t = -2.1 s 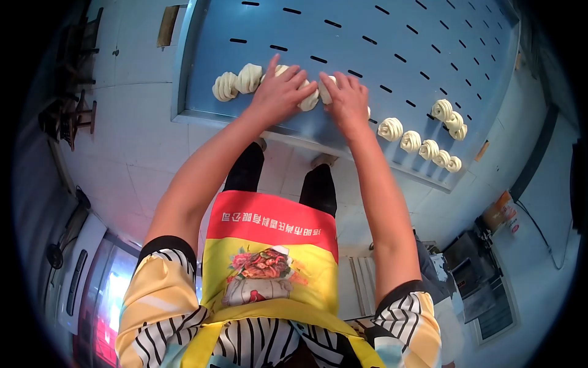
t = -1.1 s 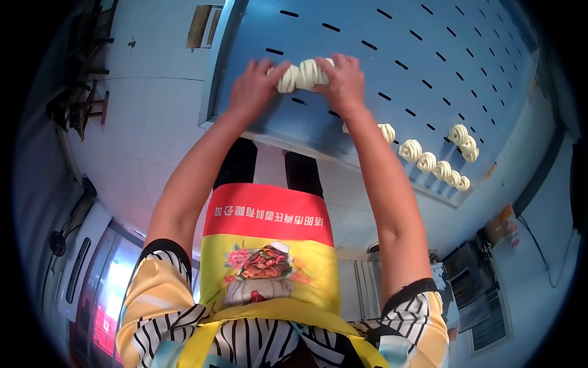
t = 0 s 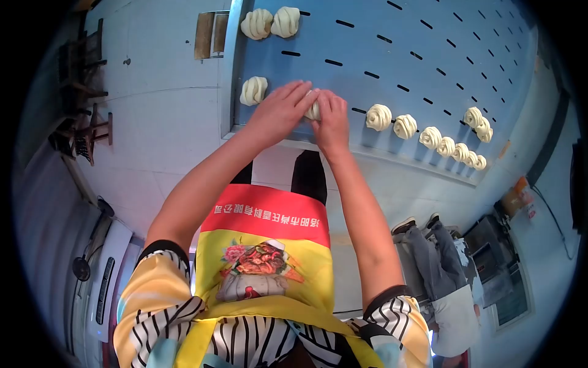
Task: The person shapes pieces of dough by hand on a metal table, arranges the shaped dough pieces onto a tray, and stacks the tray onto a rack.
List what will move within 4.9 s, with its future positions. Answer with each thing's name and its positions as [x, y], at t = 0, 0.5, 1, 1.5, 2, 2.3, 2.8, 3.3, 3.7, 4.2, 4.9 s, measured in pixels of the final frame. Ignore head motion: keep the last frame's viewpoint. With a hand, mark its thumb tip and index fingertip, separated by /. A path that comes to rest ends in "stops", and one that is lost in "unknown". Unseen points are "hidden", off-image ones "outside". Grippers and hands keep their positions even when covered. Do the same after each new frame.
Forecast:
twisted dough roll: [254, 90] [254, 90] [264, 88] [272, 90] [276, 88] [273, 88] [262, 92] stops
twisted dough roll: hidden [307, 101] [299, 97] [296, 98] [296, 98] [300, 98] [306, 98] [301, 98] stops
twisted dough roll: [257, 24] [257, 24] [257, 24] [257, 24] [257, 24] [257, 24] [257, 24] [260, 20] [271, 42] [275, 48] [268, 49]
twisted dough roll: [286, 22] [286, 22] [286, 22] [286, 22] [286, 22] [286, 22] [286, 22] [278, 22] [316, 59] [310, 56] [312, 55]
twisted dough roll: [314, 109] [341, 109] stops
left hand: [296, 115]/[312, 89] [306, 116]/[313, 91] [242, 113]/[240, 88] [218, 125]/[214, 104] [264, 105]/[267, 79] [268, 107]/[274, 78] [303, 114]/[312, 89] [253, 30]/[264, 11] [269, 54]/[276, 32] [269, 59]/[280, 39] [404, 130]/[416, 106]
right hand: [312, 118]/[316, 91] [344, 121]/[344, 97] [295, 112]/[302, 85] [242, 106]/[253, 77] [292, 118]/[304, 84] [296, 117]/[307, 85] [332, 119]/[346, 94] [276, 37]/[276, 6] [315, 73]/[316, 45] [312, 68]/[307, 42] [472, 136]/[488, 111]

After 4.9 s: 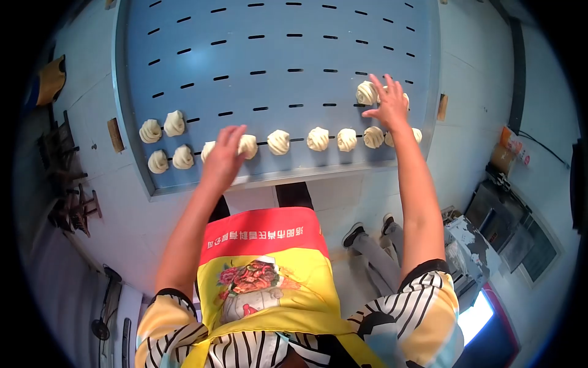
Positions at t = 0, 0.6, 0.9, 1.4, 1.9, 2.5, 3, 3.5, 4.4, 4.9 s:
twisted dough roll: [367, 93] [300, 103] [194, 120] [200, 115] [207, 113] stops
twisted dough roll: [386, 94] [280, 95] [214, 106] [230, 111] [237, 110] [250, 108] [252, 108] [252, 109] [252, 115] [252, 115]
twisted dough roll: [403, 101] [403, 101] [403, 101] [403, 101] [403, 101] [395, 102] [400, 104] [419, 118] [328, 115] [280, 108]
left hand: [243, 153]/[243, 128] [227, 151]/[222, 131] [194, 144]/[186, 122] [202, 124]/[201, 105] [210, 128]/[206, 101] [256, 124]/[256, 99] [255, 120]/[255, 95] [259, 122]/[257, 94] [246, 128]/[241, 99] [245, 124]/[238, 96]
right hand: [370, 115]/[374, 78] [307, 113]/[298, 91] [202, 133]/[189, 110] [236, 122]/[227, 100] [238, 122]/[238, 98] [391, 111]/[399, 90] [396, 107]/[404, 98] [415, 121]/[422, 108] [331, 123]/[337, 102] [280, 123]/[286, 93]

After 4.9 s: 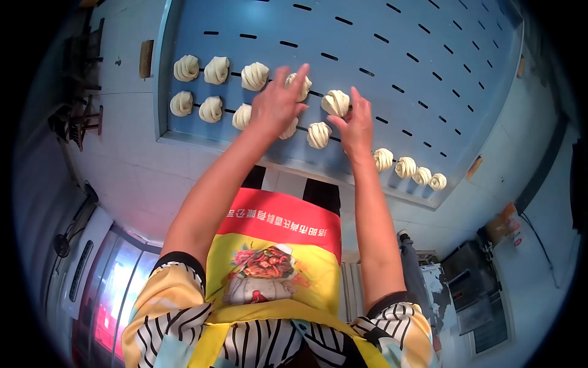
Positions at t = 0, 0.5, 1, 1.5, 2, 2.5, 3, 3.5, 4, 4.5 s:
left hand: [300, 104]/[308, 72] [328, 116]/[328, 90] [299, 157]/[295, 118] [284, 240]/[321, 236] [232, 307]/[245, 307] [249, 257]/[264, 251] [301, 282]/[317, 275] [254, 263]/[251, 253] [452, 266]/[463, 256] [465, 240]/[467, 238]
right hand: [333, 118]/[353, 92] [337, 116]/[349, 98] [356, 169]/[384, 144] [270, 282]/[297, 278] [200, 307]/[211, 308] [170, 264]/[170, 260] [256, 309]/[259, 303] [336, 303]/[346, 297] [410, 294]/[417, 286] [457, 280]/[458, 275]

